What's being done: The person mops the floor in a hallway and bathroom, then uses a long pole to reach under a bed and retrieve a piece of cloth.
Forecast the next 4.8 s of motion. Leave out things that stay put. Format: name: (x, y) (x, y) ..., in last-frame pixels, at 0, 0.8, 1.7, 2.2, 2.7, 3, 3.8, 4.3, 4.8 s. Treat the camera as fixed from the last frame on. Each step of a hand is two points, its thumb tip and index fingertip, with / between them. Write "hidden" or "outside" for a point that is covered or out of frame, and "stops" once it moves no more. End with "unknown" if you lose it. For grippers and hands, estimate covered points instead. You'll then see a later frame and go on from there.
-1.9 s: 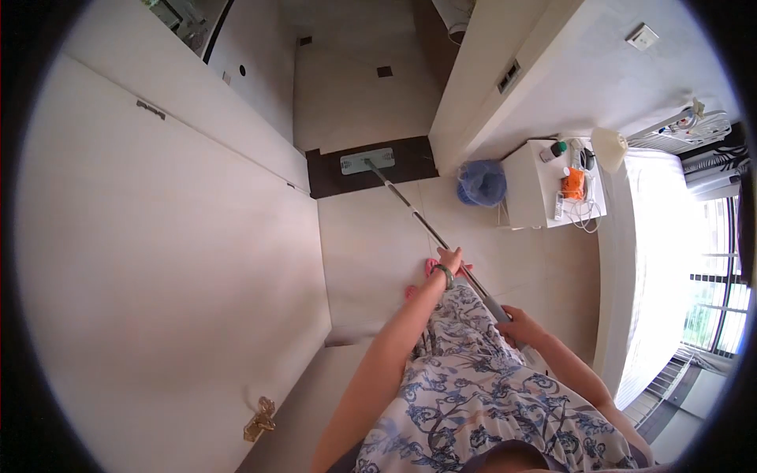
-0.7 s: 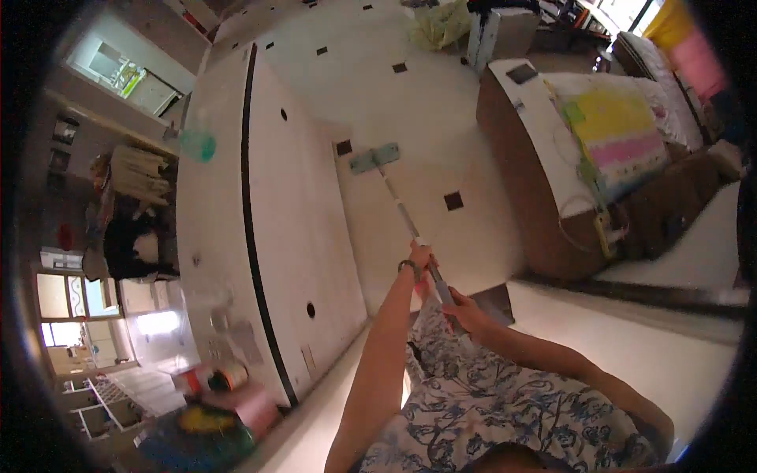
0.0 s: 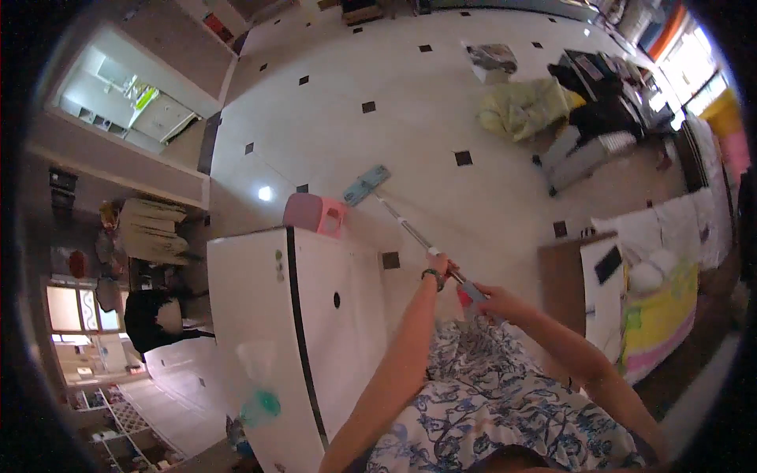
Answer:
flat mop with metal pole and light blue head: (405, 223) (306, 99) (205, 101) (182, 95) (164, 102) (148, 101) (140, 114) (180, 86) (198, 69)
left hand: (449, 261)/(450, 263) (363, 107)/(368, 111) (241, 102)/(242, 104) (205, 90)/(205, 93) (183, 98)/(183, 102) (169, 107)/(175, 109) (159, 127)/(163, 129) (200, 70)/(200, 70) (209, 48)/(210, 49)
right hand: (476, 312)/(471, 291) (368, 78)/(362, 79) (227, 67)/(227, 72) (197, 70)/(198, 74) (172, 78)/(176, 81) (160, 87)/(163, 90) (152, 97)/(154, 100) (170, 39)/(177, 41) (181, 20)/(190, 21)

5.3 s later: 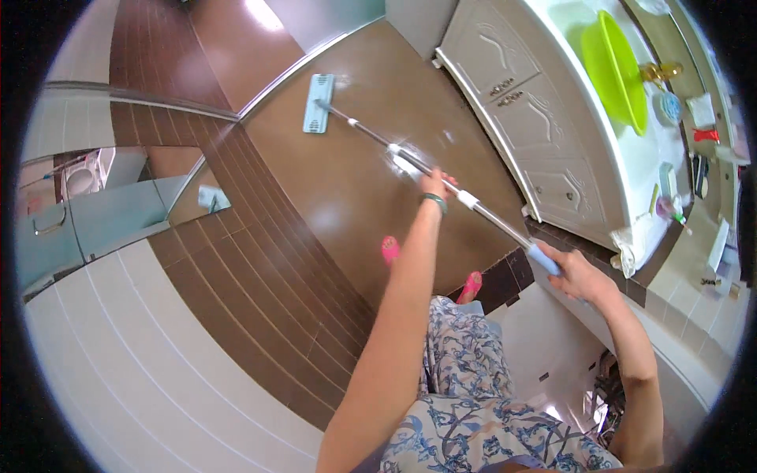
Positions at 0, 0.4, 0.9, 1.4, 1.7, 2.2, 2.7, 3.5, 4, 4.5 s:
flat mop with metal pole and light blue head: (395, 149) (397, 189) (523, 302) (457, 211) (372, 136) (273, 150) (342, 225) (261, 159) (299, 138) (335, 172)
left hand: (436, 166)/(439, 172) (439, 211)/(444, 221) (562, 352)/(561, 355) (489, 237)/(492, 247) (413, 147)/(414, 150) (326, 131)/(338, 132) (406, 243)/(404, 249) (302, 161)/(309, 168) (345, 146)/(350, 154) (398, 198)/(392, 199)
right hand: (558, 278)/(543, 242) (536, 329)/(530, 301) (594, 435)/(600, 419) (564, 359)/(564, 334) (531, 274)/(517, 234) (483, 204)/(420, 158) (510, 391)/(505, 354) (346, 303)/(349, 262) (406, 310)/(408, 263) (511, 366)/(505, 320)

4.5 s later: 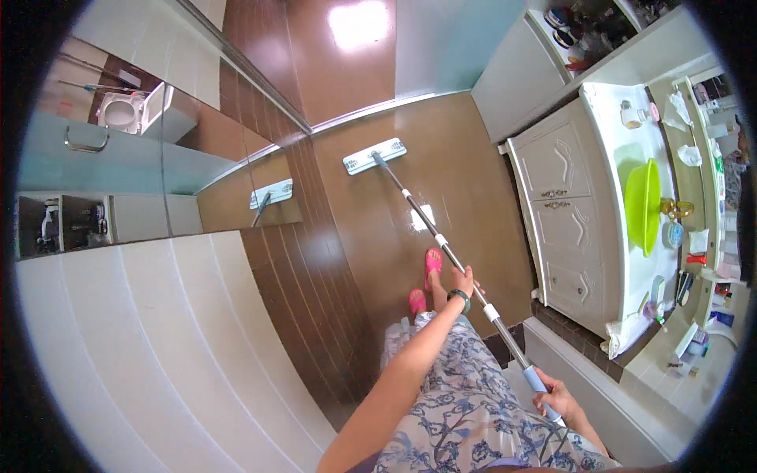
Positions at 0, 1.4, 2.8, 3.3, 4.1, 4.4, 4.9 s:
flat mop with metal pole and light blue head: (435, 233) outside outside outside outside outside outside
left hand: (471, 268)/(463, 266) (319, 66)/(323, 71) outside outside outside outside outside
right hand: (539, 401)/(537, 371) outside outside outside outside outside outside

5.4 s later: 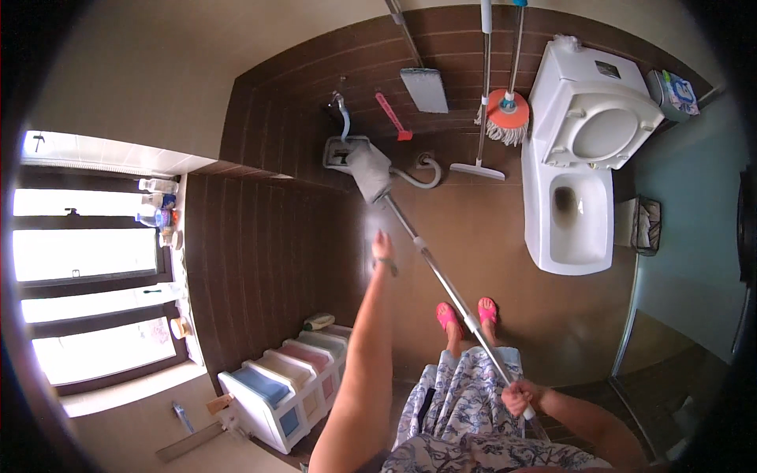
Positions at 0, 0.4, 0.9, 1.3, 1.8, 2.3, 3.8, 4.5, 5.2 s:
flat mop with metal pole and light blue head: (421, 246) (439, 241) (249, 219) (155, 216) (230, 82) (312, 82) (218, 85) (213, 65) (196, 65)
left hand: (384, 232)/(376, 227) (528, 326)/(529, 322) (290, 201)/(321, 210) (237, 257)/(242, 254) (246, 253)/(249, 249) (263, 263)/(267, 259) (258, 230)/(262, 227) (303, 229)/(307, 230) (304, 249)/(305, 245)
right hand: (513, 386)/(521, 395) (545, 379)/(562, 368) (69, 392)/(80, 347) (71, 236)/(81, 236) (132, 29)/(141, 29) (342, 103)/(355, 93) (182, 24)/(188, 24) outside outside/(168, 5)

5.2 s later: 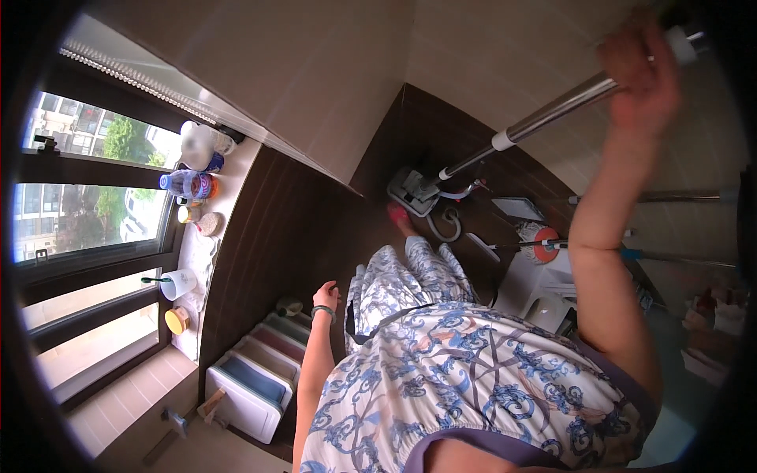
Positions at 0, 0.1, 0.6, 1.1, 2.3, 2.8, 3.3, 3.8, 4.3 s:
flat mop with metal pole and light blue head: (503, 140) (493, 134) (490, 138) (474, 148) (464, 143) (463, 117) (463, 117) (492, 115) (470, 145)
left hand: (337, 288)/(335, 281) (337, 293)/(336, 287) (340, 292)/(340, 287) (336, 297)/(336, 292) (337, 300)/(337, 295) (328, 309)/(327, 305) (333, 307)/(333, 302) (335, 297)/(336, 292) (336, 302)/(336, 298)
right hand: (645, 39)/(634, 57) (554, 62)/(546, 69) (630, 27)/(619, 41) (491, 124)/(492, 119) (470, 104)/(471, 104) (463, 198)/(471, 192) (435, 167)/(439, 136) outside (472, 116)/(463, 108)

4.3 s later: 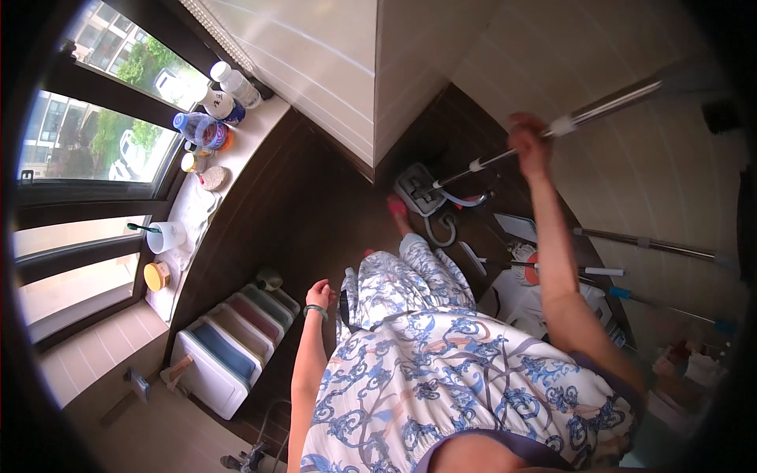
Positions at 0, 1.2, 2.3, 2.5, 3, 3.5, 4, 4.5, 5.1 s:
flat mop with metal pole and light blue head: (506, 155) (438, 160) (427, 89) (427, 89) (427, 89) hidden hidden hidden hidden
left hand: (327, 283)/(328, 279) (329, 301)/(329, 297) (325, 253)/(325, 251) (315, 202)/(312, 200) (436, 185)/(431, 188) (475, 281)/(472, 280) (443, 313)/(437, 314) (454, 356)/(449, 348) (460, 373)/(455, 364)
right hand: (521, 128)/(514, 119) (534, 45)/(501, 51) (474, 237)/(474, 239) (461, 279)/(460, 283) (420, 297)/(418, 298) (450, 371)/(446, 369) (464, 395)/(460, 394) (490, 390)/(487, 390) (506, 372)/(502, 375)

